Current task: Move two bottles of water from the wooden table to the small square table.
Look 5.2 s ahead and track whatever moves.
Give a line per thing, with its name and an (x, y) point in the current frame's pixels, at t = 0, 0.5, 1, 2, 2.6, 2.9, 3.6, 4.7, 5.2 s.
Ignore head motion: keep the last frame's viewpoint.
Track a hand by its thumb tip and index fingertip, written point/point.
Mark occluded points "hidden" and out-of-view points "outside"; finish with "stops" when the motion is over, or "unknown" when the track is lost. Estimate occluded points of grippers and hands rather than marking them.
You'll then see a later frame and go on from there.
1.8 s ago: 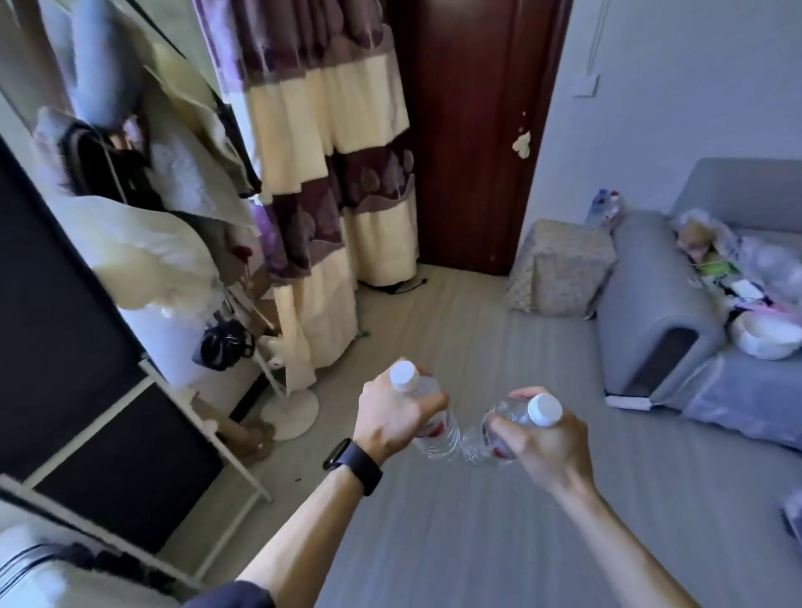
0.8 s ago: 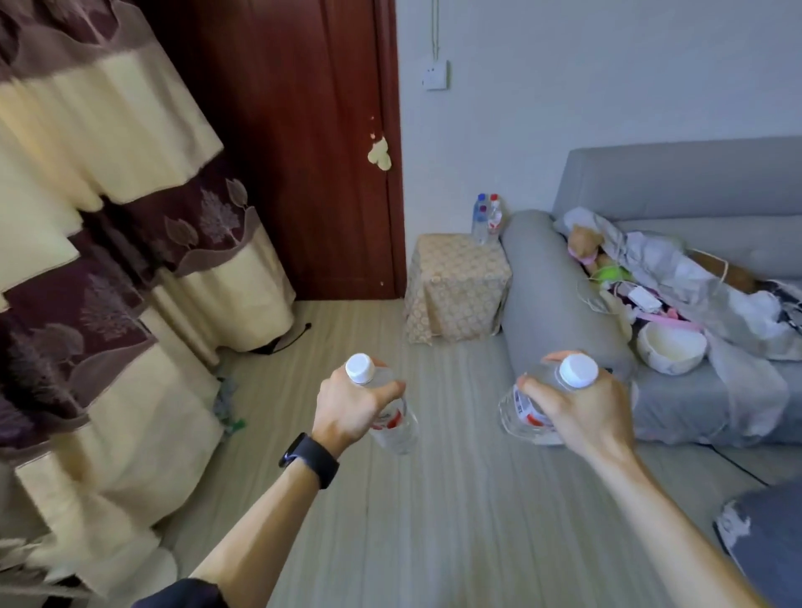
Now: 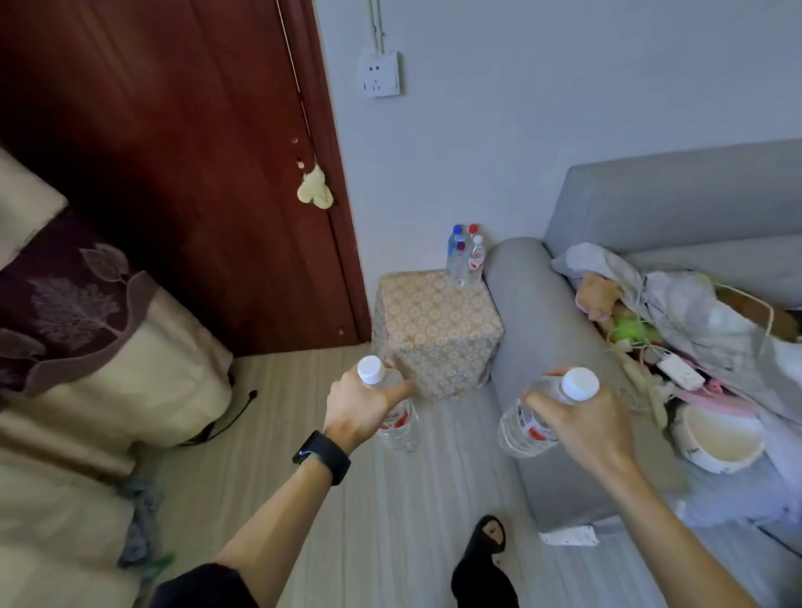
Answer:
small white-capped water bottle: (390, 406) (448, 289) (446, 265) (463, 252) (464, 255) (463, 255) (464, 254) hidden hidden
small white-capped water bottle: (541, 417) (528, 291) (495, 258) (485, 255) (482, 252) (481, 253) (480, 245) hidden hidden
left hand: (412, 380)/(396, 383) (455, 265)/(444, 282) (460, 255)/(452, 264) (475, 255)/(459, 256) (474, 259)/(456, 261) (473, 260)/(457, 259) (466, 263)/(448, 255) (293, 262)/(271, 268) (317, 408)/(290, 442)
right hand: (530, 395)/(540, 388) (518, 266)/(525, 280) (489, 243)/(494, 252) (476, 248)/(487, 253) (477, 242)/(477, 256) (476, 241)/(477, 258) (483, 233)/(487, 251) (312, 212)/(304, 217) (298, 336)/(280, 349)

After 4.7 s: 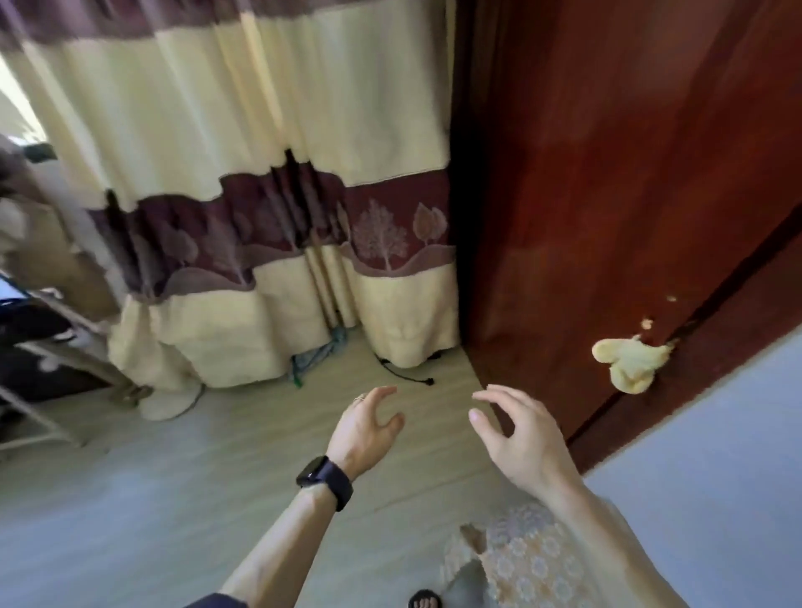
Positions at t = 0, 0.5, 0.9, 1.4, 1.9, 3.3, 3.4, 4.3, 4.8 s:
left hand: (402, 416)/(394, 389) (46, 599)/(18, 576) outside unknown
right hand: (473, 414)/(471, 402) (132, 532)/(127, 511) outside outside outside outside outside outside outside

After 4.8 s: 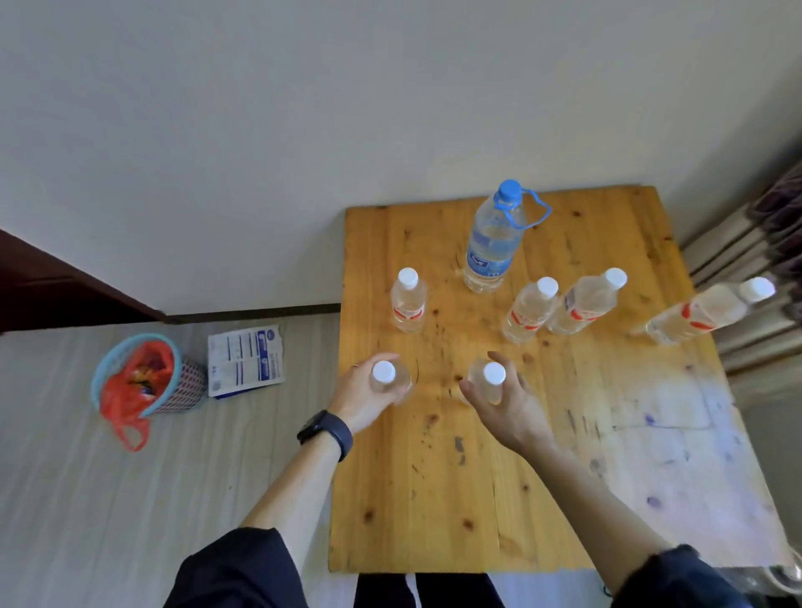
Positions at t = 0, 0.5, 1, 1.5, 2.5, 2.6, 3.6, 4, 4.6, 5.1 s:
small white-capped water bottle: (390, 376) (397, 414) (397, 438) (398, 434) outside outside hidden hidden hidden hidden
small white-capped water bottle: (487, 380) (478, 418) (460, 455) (462, 455) outside outside hidden hidden hidden hidden
left hand: (410, 388)/(401, 360) (420, 413)/(402, 397) (418, 446)/(397, 413) (422, 442)/(405, 420) outside unknown
right hand: (463, 382)/(492, 355) (462, 418)/(481, 396) (436, 459)/(464, 424) (436, 443)/(463, 436) unknown

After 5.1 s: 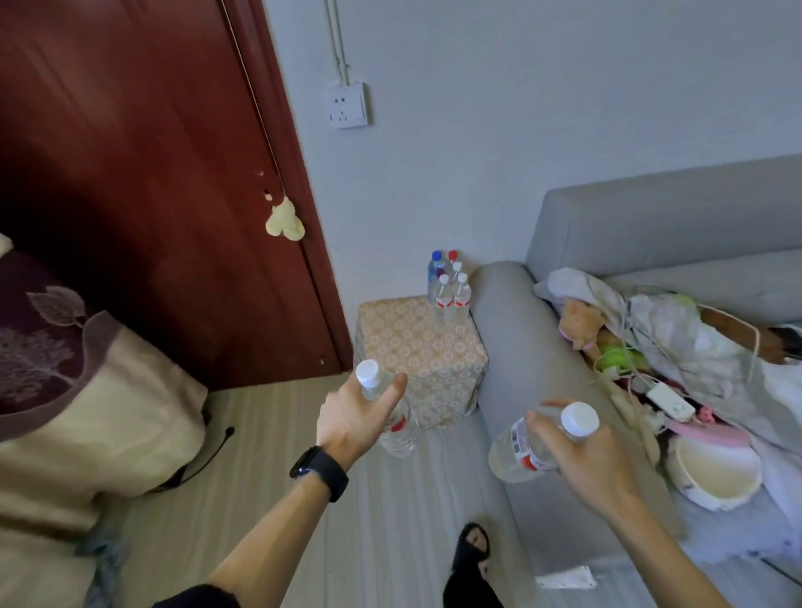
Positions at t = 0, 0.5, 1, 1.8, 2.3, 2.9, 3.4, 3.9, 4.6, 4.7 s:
small white-capped water bottle: (386, 410) (403, 353) (397, 334) (397, 329) (403, 312) (404, 281) (405, 278) stops
small white-capped water bottle: (536, 445) (476, 336) (436, 315) (421, 317) (421, 298) (418, 270) stops
left hand: (400, 372)/(386, 389) (412, 311)/(400, 329) (406, 307)/(392, 314) (404, 322)/(394, 308) (404, 298)/(397, 295) (408, 273)/(400, 267) (402, 271)/(397, 262) stops
right hand: (535, 422)/(538, 414) (465, 315)/(474, 320) (424, 299)/(434, 304) (414, 317)/(420, 307) (421, 293)/(425, 289) (426, 267)/(419, 258) (429, 261)/(419, 254) (425, 263)/(418, 252) (425, 268)/(416, 258) (425, 269)/(416, 251)

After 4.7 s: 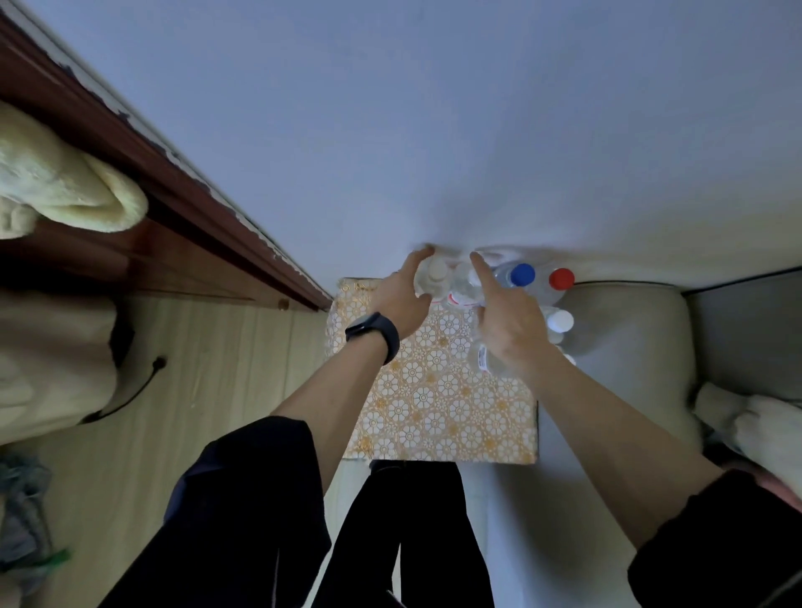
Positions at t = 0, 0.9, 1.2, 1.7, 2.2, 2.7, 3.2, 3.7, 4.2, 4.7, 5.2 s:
left hand: (428, 295)/(429, 254) outside outside unknown
right hand: (486, 309)/(479, 252) outside unknown

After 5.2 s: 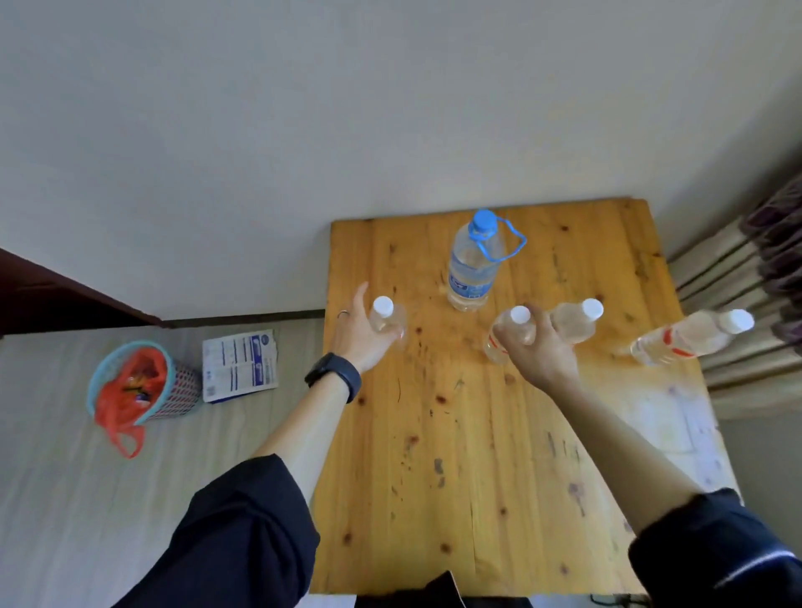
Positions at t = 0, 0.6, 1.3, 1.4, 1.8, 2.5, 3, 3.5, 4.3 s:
small white-capped water bottle: (387, 320) (401, 355) (411, 447) (413, 446) (417, 442) (522, 534) outside hidden hidden
small white-capped water bottle: (508, 333) (500, 366) (458, 456) (458, 457) (461, 453) outside outside hidden hidden
left hand: (405, 324)/(365, 283) (411, 353)/(403, 338) (426, 465)/(412, 415) (429, 473)/(411, 405) (425, 471)/(422, 432) outside/(560, 582) unknown
right hand: (499, 327)/(527, 309) (501, 367)/(510, 353) (437, 469)/(465, 424) (433, 457)/(459, 419) (437, 450)/(458, 439) outside unknown

